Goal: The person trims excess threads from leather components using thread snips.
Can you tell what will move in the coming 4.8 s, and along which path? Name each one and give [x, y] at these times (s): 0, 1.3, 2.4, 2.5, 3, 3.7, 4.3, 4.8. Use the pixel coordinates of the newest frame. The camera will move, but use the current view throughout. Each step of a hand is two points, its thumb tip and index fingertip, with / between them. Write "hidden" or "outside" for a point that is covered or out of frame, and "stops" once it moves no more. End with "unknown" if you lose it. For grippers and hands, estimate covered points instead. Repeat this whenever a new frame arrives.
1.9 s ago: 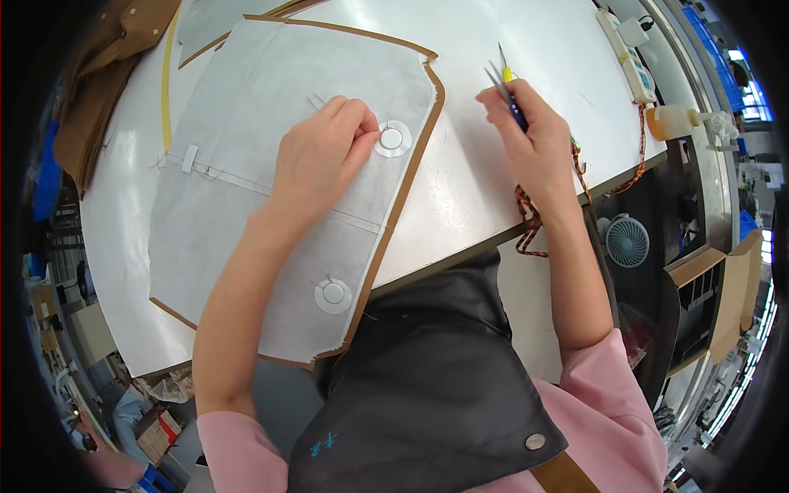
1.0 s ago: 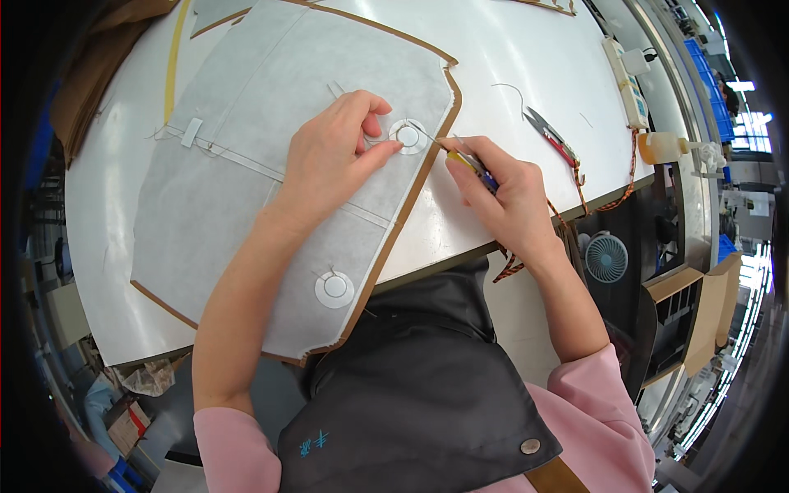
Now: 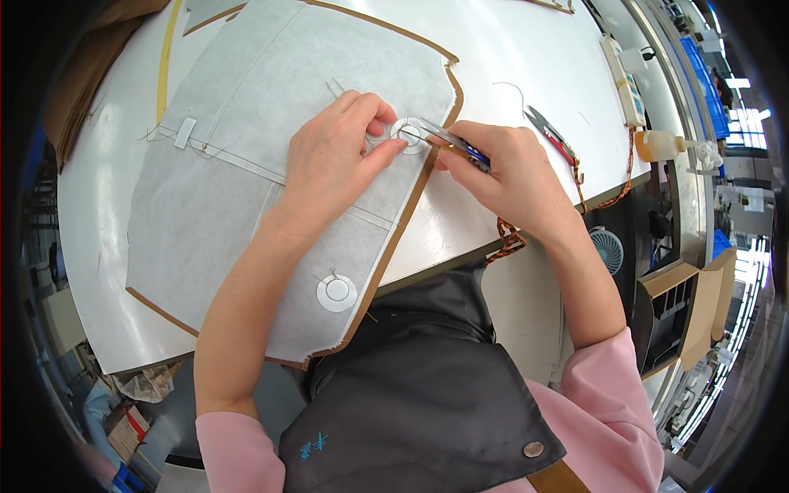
blue-handled thread snips: [459, 145] [490, 164] [413, 146] [411, 145] [429, 139] [473, 159] [479, 160] [492, 159]
yellow-handled awl: [444, 147] [465, 153] [521, 94] stops
thin brown thread offcut: hidden hidden hidden hidden [340, 116] hidden hidden [85, 224]
left hand: [396, 146]/[387, 124] [384, 116]/[370, 115] [357, 130]/[346, 130] [356, 130]/[345, 131] [322, 123]/[316, 126] [176, 163]/[172, 169] [160, 166]/[151, 137] [339, 339]/[334, 290]
right hand: [448, 155]/[458, 158] [466, 166]/[460, 149] [402, 163]/[433, 144] [398, 161]/[430, 144] [413, 149]/[442, 137] [457, 159]/[464, 150] [454, 162]/[467, 150] [462, 157]/[476, 148]

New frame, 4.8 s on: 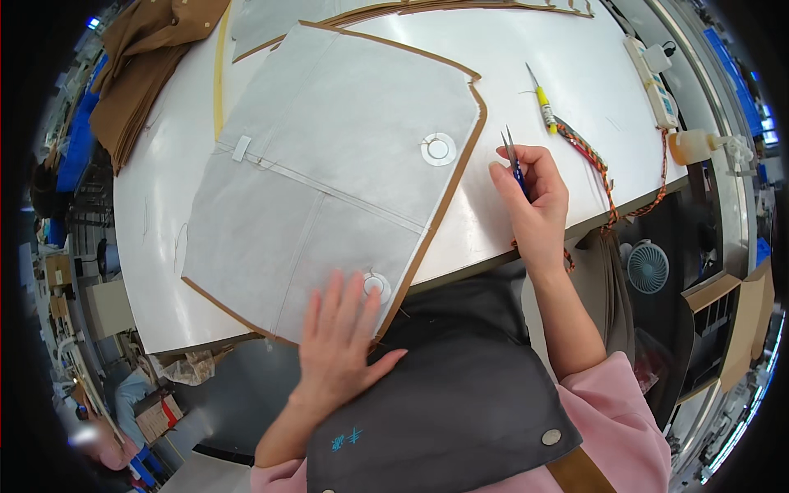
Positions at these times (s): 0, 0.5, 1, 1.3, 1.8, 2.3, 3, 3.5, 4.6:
blue-handled thread snips: [517, 168] [534, 160] [493, 193] [319, 235] [344, 204] [370, 185] [484, 156] [486, 170] [468, 175]
brown leather panel with grey backing: [330, 187] [307, 169] [303, 183] [308, 177] stops
left hand: [376, 335]/[373, 288] [259, 257]/[272, 229] [284, 253]/[293, 223] [299, 251]/[310, 222] [304, 251]/[295, 215] [271, 256]/[239, 225] [177, 290]/[151, 265] [165, 260]/[148, 251] [138, 269]/[131, 263]
right hand: [489, 168]/[502, 159] [510, 162]/[516, 153] [460, 189]/[472, 167] [320, 248]/[321, 223] [329, 217]/[345, 201] [343, 205]/[363, 205] [451, 164]/[441, 164] [456, 172]/[451, 173] [441, 174]/[428, 179]

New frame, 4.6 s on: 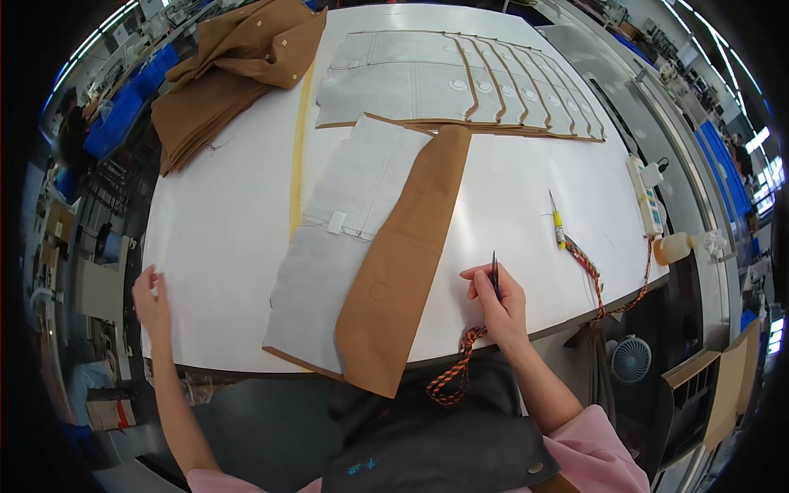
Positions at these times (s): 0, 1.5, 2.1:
blue-handled thread snips: [496, 279] [497, 74] [448, 84]
brown leather panel with grey backing: [367, 246] [371, 96] [371, 87]
left hand: [158, 277]/[151, 267] [274, 68]/[267, 73] [290, 69]/[285, 73]
right hand: [476, 275]/[464, 277] [475, 75]/[477, 60] [437, 85]/[442, 83]

